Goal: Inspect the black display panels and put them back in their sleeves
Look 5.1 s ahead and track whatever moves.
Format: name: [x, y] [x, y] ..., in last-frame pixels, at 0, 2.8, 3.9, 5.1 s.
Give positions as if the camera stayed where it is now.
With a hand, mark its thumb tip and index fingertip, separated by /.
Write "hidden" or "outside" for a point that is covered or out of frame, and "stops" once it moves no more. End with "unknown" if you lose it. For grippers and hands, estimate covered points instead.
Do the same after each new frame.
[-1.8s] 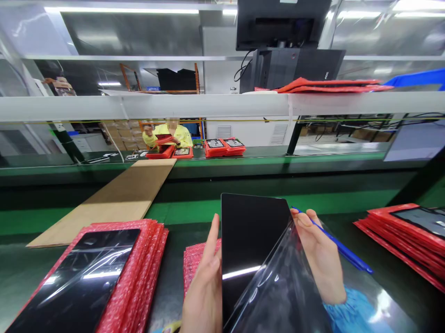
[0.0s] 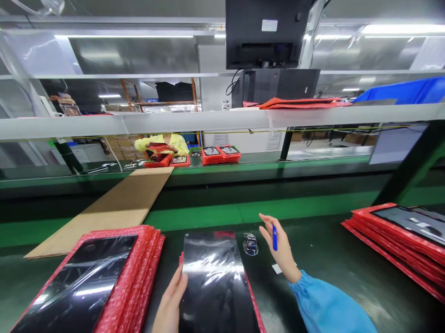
blue pen: [275, 238] [271, 321] [268, 306] [288, 263]
black display panel: [216, 287] [76, 304] [103, 259] [103, 259]
black display panel: hidden [213, 318] [217, 318] [219, 254]
pink bubble-wrap sleeve: [252, 301] outside [132, 268] [132, 268]
left hand: [183, 268]/[186, 262] [86, 263]/[69, 249] [204, 295]/[201, 281] [199, 230]/[186, 209]
right hand: [257, 226]/[261, 219] [236, 319]/outside [236, 302]/[245, 320] [249, 244]/[258, 259]

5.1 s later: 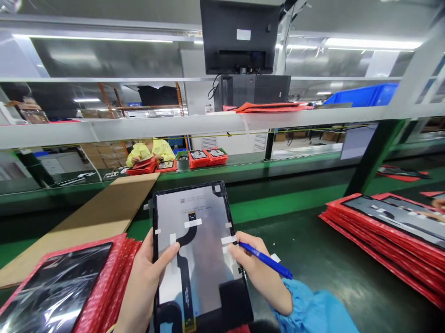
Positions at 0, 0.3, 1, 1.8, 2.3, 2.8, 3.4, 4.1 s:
blue pen: [264, 259] [267, 249] [263, 241] [262, 240] [274, 254] [258, 257] [248, 270] [271, 270]
black display panel: [198, 259] [194, 246] [204, 259] [209, 239] [217, 236] [188, 227] [176, 238] [168, 257]
clear protective film: hidden hidden hidden [212, 239] [199, 218] [169, 217] [155, 220] [136, 244]
left hand: [178, 236]/[165, 216] [169, 226]/[163, 212] [171, 229]/[172, 221] [205, 276]/[226, 259] [174, 239]/[175, 245] [136, 232]/[140, 231] [120, 232]/[122, 231] [122, 237]/[116, 243]
right hand: [229, 246]/[237, 259] [238, 225]/[233, 214] [234, 221]/[234, 207] [249, 229]/[224, 232] [260, 250]/[236, 240] [236, 244]/[223, 222] [210, 275]/[205, 250] [225, 253]/[223, 266]

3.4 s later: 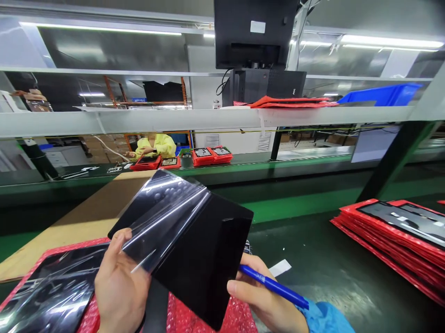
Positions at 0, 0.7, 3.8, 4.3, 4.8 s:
blue pen: [274, 286] [297, 285] [293, 250] [285, 248] [282, 247]
black display panel: [188, 242] [179, 263] [236, 273] stops
clear protective film: [163, 220] [143, 246] [254, 273] [254, 273] [242, 278]
left hand: [126, 232]/[129, 231] [128, 238]/[121, 244] unknown
right hand: [229, 288]/[221, 258] [242, 262]/[239, 276] [266, 240]/[277, 235] [261, 234]/[269, 228] [255, 229]/[259, 223]

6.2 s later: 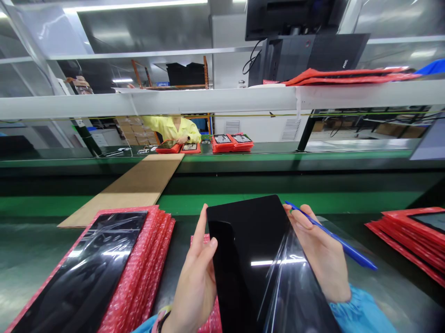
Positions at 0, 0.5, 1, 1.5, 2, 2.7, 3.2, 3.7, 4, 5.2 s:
blue pen: [334, 238] [323, 233] [298, 234] [428, 271] [244, 315] [296, 300] outside outside outside outside
black display panel: [264, 268] [264, 279] [256, 309] [228, 295] [225, 317] [237, 310] [234, 307] stops
clear protective film: [299, 282] [300, 285] [293, 297] [335, 311] outside [229, 308] [238, 328] [240, 315] stops
left hand: [212, 232]/[202, 210] [215, 253]/[201, 215] [190, 255]/[195, 246] [188, 308]/[187, 290] outside/[203, 323] [194, 302]/[195, 294] outside [194, 291]/[192, 285] [186, 317]/[184, 314] [186, 331]/outside
right hand: [299, 219]/[311, 217] [291, 218]/[298, 210] [264, 224]/[271, 217] [354, 235]/[386, 220] [237, 281]/[222, 286] [271, 292]/[268, 265] outside/[274, 310] [281, 303]/[285, 307] [279, 303]/[284, 307] [275, 305]/[282, 310]

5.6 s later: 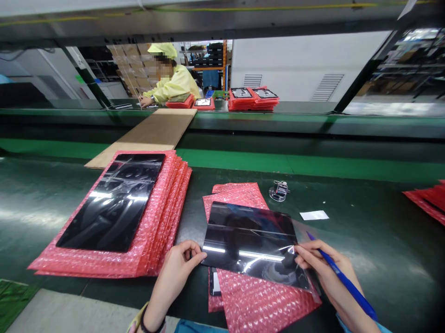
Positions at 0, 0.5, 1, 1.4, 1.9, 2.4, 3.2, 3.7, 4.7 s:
blue pen: [342, 277] [343, 279] [342, 280] [342, 279] [341, 278] [331, 276] [328, 276] [318, 266] [238, 229]
clear protective film: [257, 248] [257, 249] [258, 246] [258, 247] [257, 246] [251, 243] [249, 244] [246, 241] [243, 243]
left hand: [206, 252]/[200, 260] [208, 252]/[200, 259] [207, 252]/[199, 261] [206, 252]/[199, 260] [207, 253]/[199, 261] [208, 256]/[197, 262] [204, 257]/[194, 260] [205, 254]/[196, 242] [212, 217]/[206, 231]
right hand: [293, 247]/[298, 251] [294, 248]/[298, 252] [294, 248]/[300, 254] [294, 249]/[300, 254] [294, 248]/[299, 252] [295, 247]/[297, 249] [294, 248]/[297, 252] [293, 247]/[298, 236] [231, 224]/[222, 217]

